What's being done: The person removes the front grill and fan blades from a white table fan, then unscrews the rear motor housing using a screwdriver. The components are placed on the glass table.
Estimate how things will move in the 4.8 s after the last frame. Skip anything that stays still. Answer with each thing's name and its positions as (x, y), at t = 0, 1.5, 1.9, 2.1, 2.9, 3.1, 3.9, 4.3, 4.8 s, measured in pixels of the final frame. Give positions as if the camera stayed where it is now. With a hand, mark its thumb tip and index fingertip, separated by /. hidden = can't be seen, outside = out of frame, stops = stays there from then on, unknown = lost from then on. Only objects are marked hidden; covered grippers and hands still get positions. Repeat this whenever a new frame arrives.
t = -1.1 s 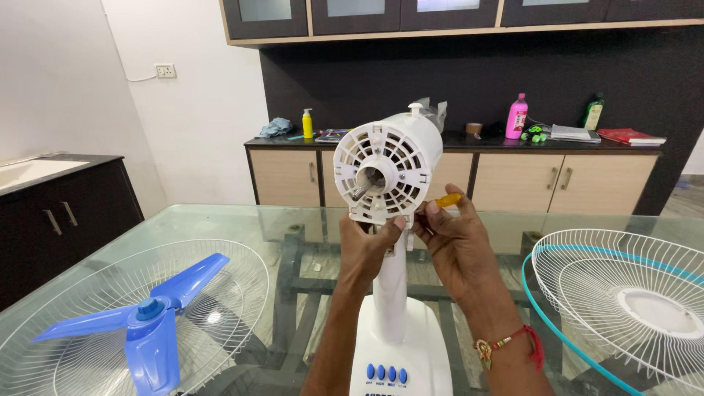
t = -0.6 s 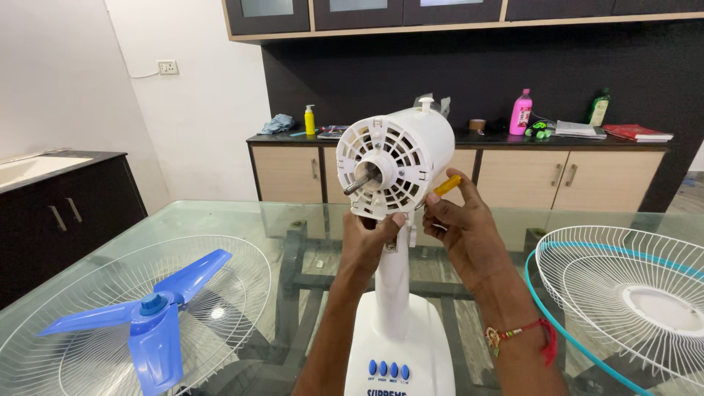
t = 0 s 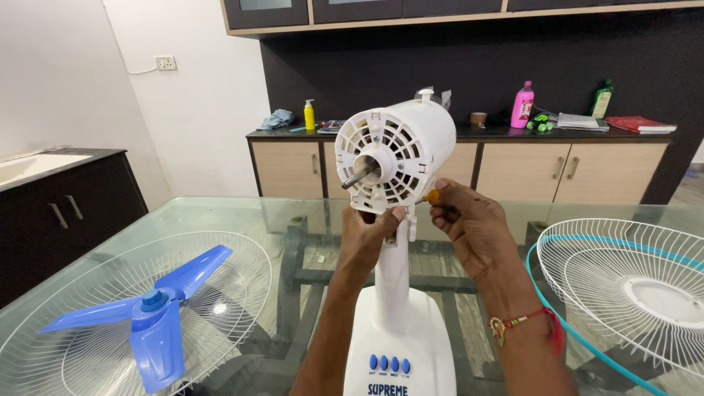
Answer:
yellow-handled screwdriver: (432, 197) (443, 190) (441, 189) (459, 184) (444, 190) (449, 189) (442, 191) (465, 188) (446, 190)
right hand: (443, 184)/(434, 186) (454, 177)/(448, 172) (451, 173)/(444, 171) (469, 168)/(478, 158) (459, 174)/(449, 166) (463, 172)/(467, 160) (455, 175)/(447, 169) (480, 173)/(497, 156) (458, 174)/(455, 166)

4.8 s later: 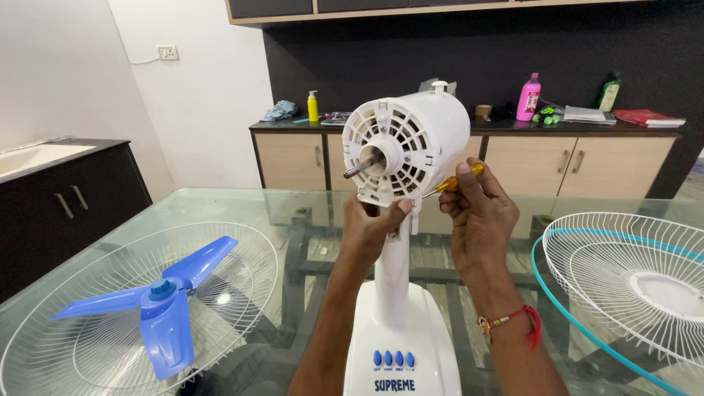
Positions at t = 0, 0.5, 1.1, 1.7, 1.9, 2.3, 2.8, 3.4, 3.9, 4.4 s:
yellow-handled screwdriver: (452, 183) (482, 185) (480, 174) (469, 170) (458, 174) (458, 179) (495, 180) (483, 194) (487, 185) (476, 200)
white table fan body with motor housing: (397, 213) (394, 213) (396, 214) (398, 210) (392, 212) (385, 214) stops
left hand: (406, 205)/(405, 197) (405, 202)/(402, 194) (403, 200)/(333, 143) (419, 176)/(338, 125) (418, 172)/(329, 118) (411, 172)/(326, 114) (420, 173)/(334, 116) (426, 164)/(361, 104) (418, 163)/(379, 97) (418, 165)/(371, 102)
right hand: (465, 166)/(461, 158) (496, 168)/(528, 153) (505, 166)/(500, 160) (504, 167)/(494, 166) (498, 170)/(486, 168) (500, 169)/(483, 167) (504, 179)/(539, 175) (454, 186)/(512, 162) (456, 176)/(522, 163) (443, 188)/(473, 177)

